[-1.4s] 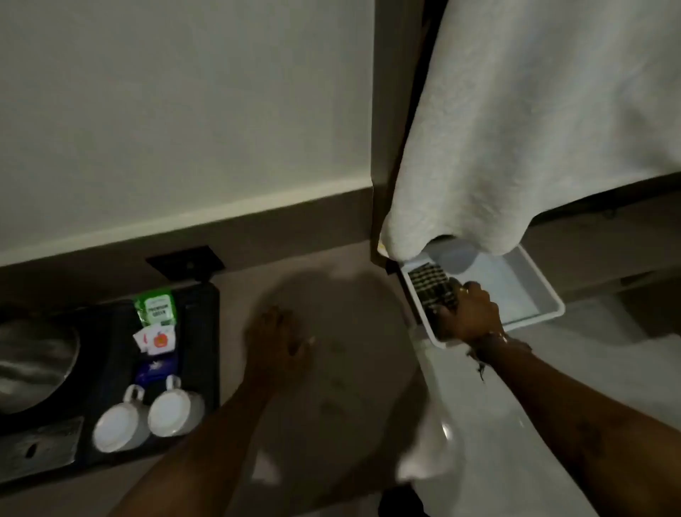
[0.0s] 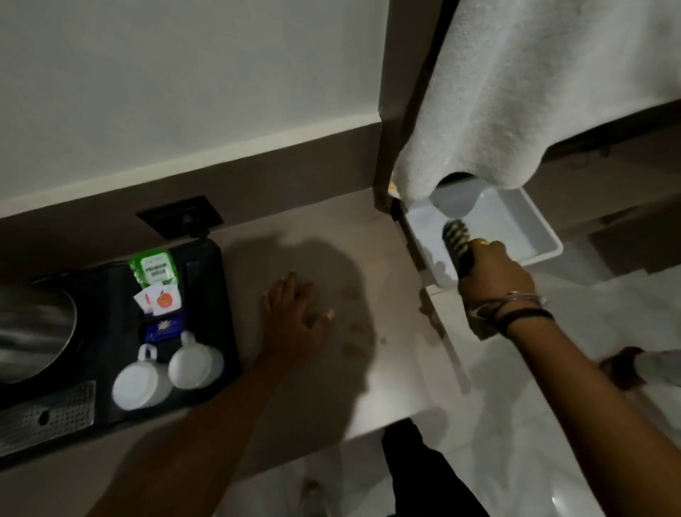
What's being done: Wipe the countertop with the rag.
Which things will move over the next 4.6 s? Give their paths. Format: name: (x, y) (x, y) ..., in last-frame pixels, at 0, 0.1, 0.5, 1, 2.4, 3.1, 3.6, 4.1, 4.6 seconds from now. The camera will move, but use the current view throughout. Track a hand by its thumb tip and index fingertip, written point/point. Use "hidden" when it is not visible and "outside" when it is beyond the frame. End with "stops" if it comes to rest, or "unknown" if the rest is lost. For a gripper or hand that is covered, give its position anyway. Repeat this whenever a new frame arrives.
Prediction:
checkered rag: (460, 250) (438, 287) (399, 345) (392, 312) (313, 317) (302, 286) (365, 244) (359, 284) (278, 238)
left hand: (330, 312)/(315, 286) (330, 372)/(324, 327) (277, 466)/(290, 415) (278, 458)/(294, 414) (267, 461)/(287, 423) stops
right hand: (467, 278)/(475, 258) (432, 325)/(438, 298) (363, 383)/(386, 336) (353, 337)/(383, 305) (287, 353)/(304, 312) (274, 331)/(291, 289) (326, 257)/(357, 235) (329, 302)/(350, 272) (264, 269)/(270, 237)

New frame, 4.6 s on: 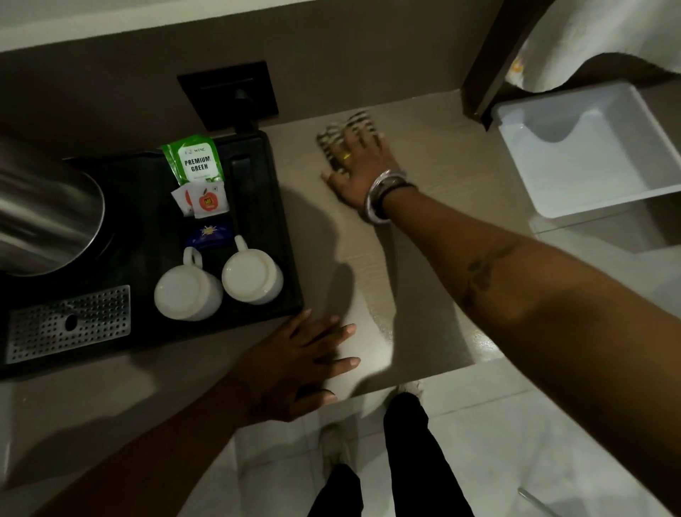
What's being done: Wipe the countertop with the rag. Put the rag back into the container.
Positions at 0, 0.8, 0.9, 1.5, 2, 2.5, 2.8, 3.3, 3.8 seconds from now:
checkered rag: (347, 136) (504, 246) (516, 261) (478, 249) (366, 244) (367, 307) (513, 263) (476, 292) (592, 224)
left hand: (334, 387)/(355, 352) (331, 384)/(354, 353) (330, 385)/(354, 354) (332, 386)/(356, 352) (332, 386)/(356, 353) (327, 394)/(347, 366) (326, 393)/(349, 360) (326, 395)/(348, 359) (475, 216)/(459, 190)
right hand: (328, 174)/(333, 137) (473, 271)/(489, 244) (469, 280)/(495, 259) (452, 274)/(467, 245) (355, 283)/(354, 247) (369, 363)/(359, 321) (475, 284)/(498, 252) (458, 324)/(471, 283) (613, 211)/(576, 212)

